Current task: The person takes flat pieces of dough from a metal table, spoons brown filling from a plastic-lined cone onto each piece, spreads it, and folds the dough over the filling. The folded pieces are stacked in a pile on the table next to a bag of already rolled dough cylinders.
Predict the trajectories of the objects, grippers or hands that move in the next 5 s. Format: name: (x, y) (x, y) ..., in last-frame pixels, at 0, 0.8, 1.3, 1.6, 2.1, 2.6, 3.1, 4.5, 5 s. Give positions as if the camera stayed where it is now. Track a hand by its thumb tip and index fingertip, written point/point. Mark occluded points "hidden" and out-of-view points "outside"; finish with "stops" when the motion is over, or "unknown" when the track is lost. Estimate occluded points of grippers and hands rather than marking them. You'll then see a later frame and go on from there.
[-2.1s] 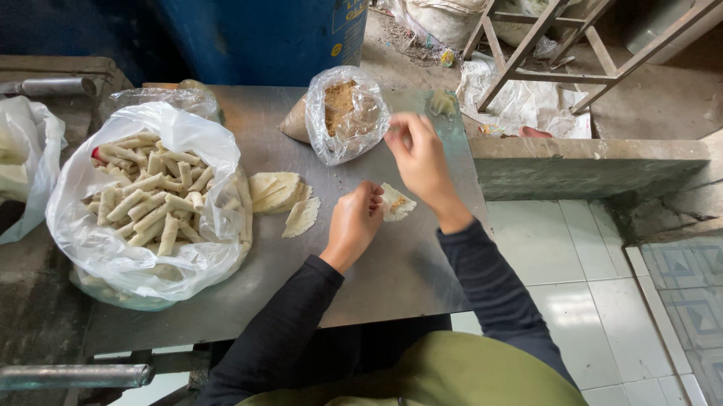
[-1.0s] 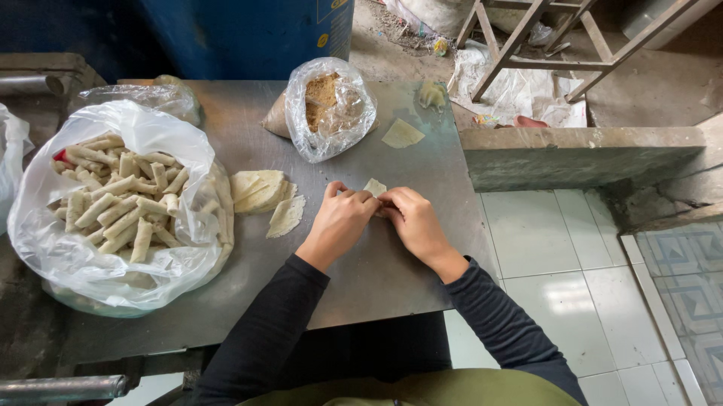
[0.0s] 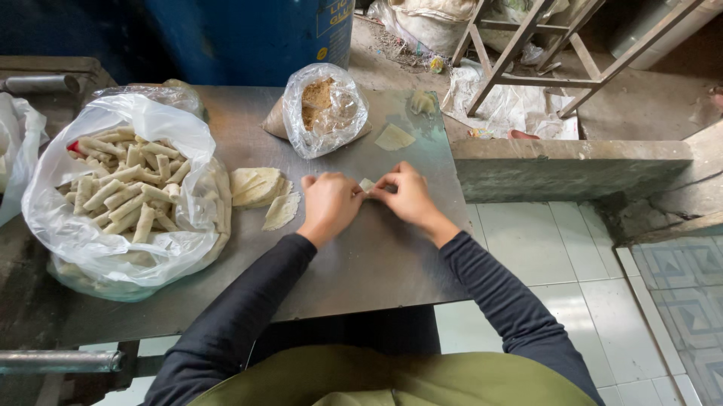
thin pale dough wrapper: (367, 188) (367, 186) (368, 190) (365, 175) (356, 172) (306, 148) hidden hidden hidden
thin pale dough wrapper: (394, 138) (394, 138) (394, 138) (394, 138) (394, 138) (394, 138) (394, 138) (413, 110) (376, 197)
ragged narrow dough piece: (281, 211) (281, 211) (281, 211) (281, 211) (281, 211) (281, 211) (281, 211) (278, 214) (257, 214)
left hand: (361, 195)/(356, 197) (360, 191)/(360, 189) (359, 190)/(352, 184) (354, 159)/(352, 153) (337, 166)/(340, 160) (270, 216)/(263, 206) (255, 241)/(252, 234) (285, 222)/(279, 207) (362, 205)/(345, 199)
right hand: (374, 195)/(378, 190) (372, 193)/(377, 186) (373, 185)/(381, 179) (366, 156)/(376, 152) (370, 161)/(372, 155) (325, 163)/(319, 153) (269, 185)/(275, 175) (416, 86)/(417, 87) (372, 149)/(374, 143)

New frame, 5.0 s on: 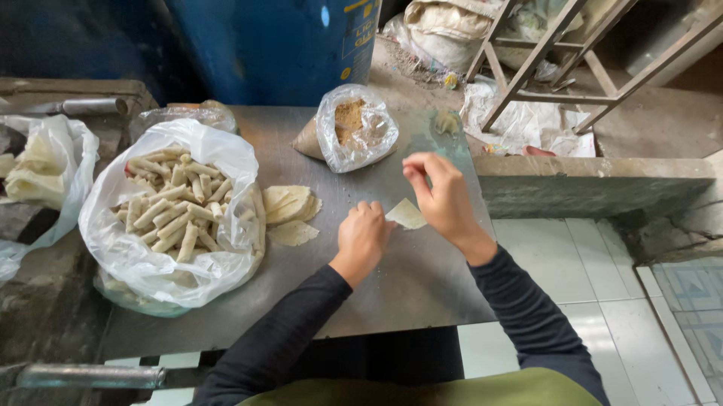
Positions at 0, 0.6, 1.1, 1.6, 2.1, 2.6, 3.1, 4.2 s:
small metal spoon: hidden hidden hidden (360, 118) (424, 176) (422, 220) (418, 229) hidden
left hand: (393, 224)/(376, 218) (398, 223)/(386, 215) (396, 213)/(393, 208) (391, 216)/(385, 206) (388, 221)/(381, 204) (383, 221)/(378, 204) (387, 220)/(381, 204) (401, 223)/(398, 223)
right hand: (409, 171)/(411, 166) (342, 108)/(348, 108) (342, 100)/(341, 98) (362, 107)/(360, 102) (456, 182)/(451, 175) (446, 228)/(441, 215) (456, 246)/(437, 233) (414, 175)/(417, 166)

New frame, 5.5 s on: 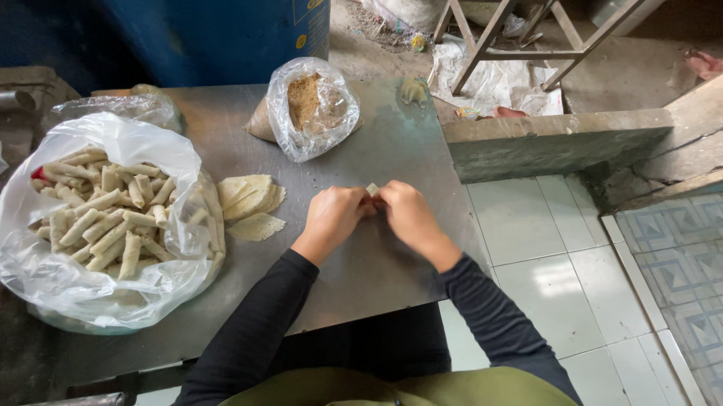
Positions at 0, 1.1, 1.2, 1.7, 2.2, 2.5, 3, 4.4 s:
thin pale dough wrapper: (373, 194) (374, 192) (372, 191) (372, 191) (371, 170) (369, 175) hidden hidden
ragged narrow dough piece: (255, 228) (255, 228) (255, 228) (255, 228) (255, 228) (255, 228) (255, 228) (359, 199)
left hand: (371, 205)/(365, 203) (365, 196)/(366, 196) (366, 201)/(364, 200) (363, 192)/(368, 192) (369, 151)/(359, 146) (377, 172)/(368, 172) (85, 224)/(33, 225) (359, 204)/(348, 173)
right hand: (378, 200)/(375, 197) (381, 197)/(383, 193) (381, 198)/(382, 194) (384, 195)/(383, 189) (375, 159)/(382, 158) (399, 136)/(397, 139) (257, 200)/(248, 194) (401, 209)/(386, 203)

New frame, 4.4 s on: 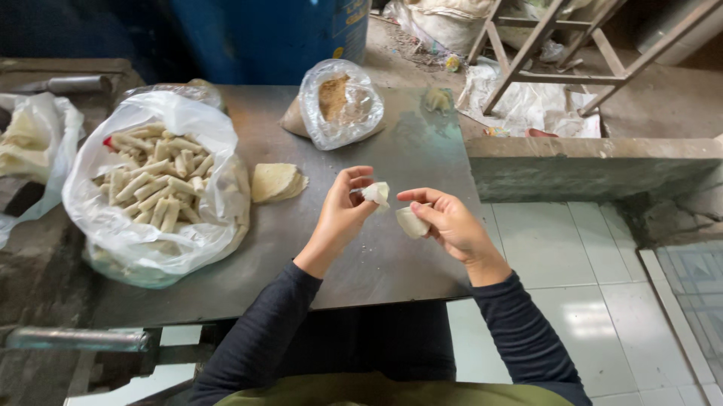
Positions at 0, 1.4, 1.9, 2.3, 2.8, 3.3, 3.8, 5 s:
ragged narrow dough piece: (376, 194) (406, 210) (410, 219) (398, 221) hidden hidden hidden hidden
thin pale dough wrapper: (411, 222) (434, 236) (408, 204) (398, 209) (408, 212) stops
left hand: (376, 199)/(369, 170) (395, 198)/(394, 192) (408, 207)/(402, 201) (394, 212)/(381, 202) (394, 228)/(395, 222) (405, 240)/(399, 212) (404, 246)/(397, 225) (411, 241)/(398, 219)
right hand: (415, 206)/(401, 200) (428, 222)/(432, 210) (414, 205)/(410, 193) (403, 208)/(407, 202) (457, 136)/(437, 111) (447, 117)/(422, 101) (412, 214)/(393, 206) (433, 106)/(417, 102)

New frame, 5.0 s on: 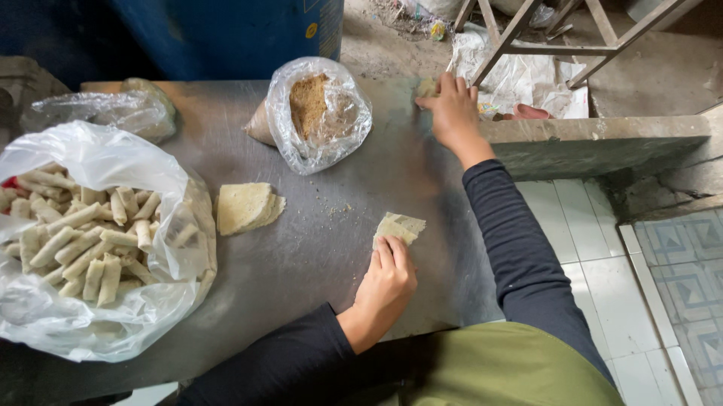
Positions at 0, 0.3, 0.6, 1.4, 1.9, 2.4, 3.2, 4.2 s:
small metal spoon: hidden hidden hidden hidden hidden hidden (311, 99) (422, 218)
left hand: (407, 261)/(391, 236) (400, 266)/(393, 239) (398, 268)/(391, 242) (395, 269)/(390, 241) (381, 244)/(383, 238) (389, 241)/(383, 240) (374, 239)/(374, 238) (382, 250)/(363, 239)
right hand: (427, 101)/(408, 96) (450, 142)/(420, 128) (405, 232)/(388, 222) (429, 225)/(401, 214) (319, 125)/(325, 106) (297, 133)/(300, 117) (316, 86)/(307, 81) (454, 217)/(449, 210)

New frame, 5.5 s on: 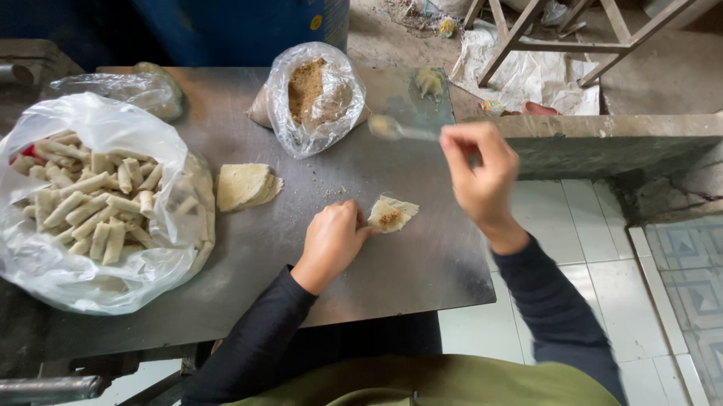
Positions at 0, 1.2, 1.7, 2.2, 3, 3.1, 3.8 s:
left hand: (372, 230)/(357, 221) (376, 218)/(369, 221) (385, 217)/(384, 214) (388, 227)/(389, 221) (388, 227)/(383, 219) (395, 234)/(386, 214) (390, 222)/(382, 221)
right hand: (447, 139)/(451, 137) (408, 210)/(413, 203) (402, 216)/(404, 207) (402, 219)/(404, 207) (405, 219)/(394, 213) (403, 209)/(392, 204) (399, 211)/(395, 206)

